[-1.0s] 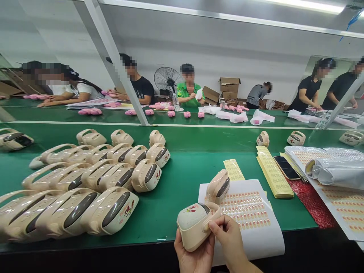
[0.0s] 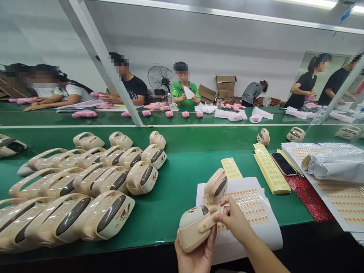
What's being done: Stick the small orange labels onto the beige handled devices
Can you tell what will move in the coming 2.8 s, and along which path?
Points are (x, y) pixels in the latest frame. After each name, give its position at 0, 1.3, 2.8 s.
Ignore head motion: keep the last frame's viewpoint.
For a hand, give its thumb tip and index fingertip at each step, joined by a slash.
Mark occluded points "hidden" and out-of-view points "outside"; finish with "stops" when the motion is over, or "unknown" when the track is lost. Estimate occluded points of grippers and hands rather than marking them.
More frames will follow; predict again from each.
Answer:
beige handled device: (196, 227) (206, 234) (220, 196)
left hand: (182, 230)/(197, 214) (211, 256)/(203, 213) (218, 216)/(212, 187)
right hand: (213, 214)/(222, 208) (210, 225)/(215, 215) (211, 176)/(207, 182)

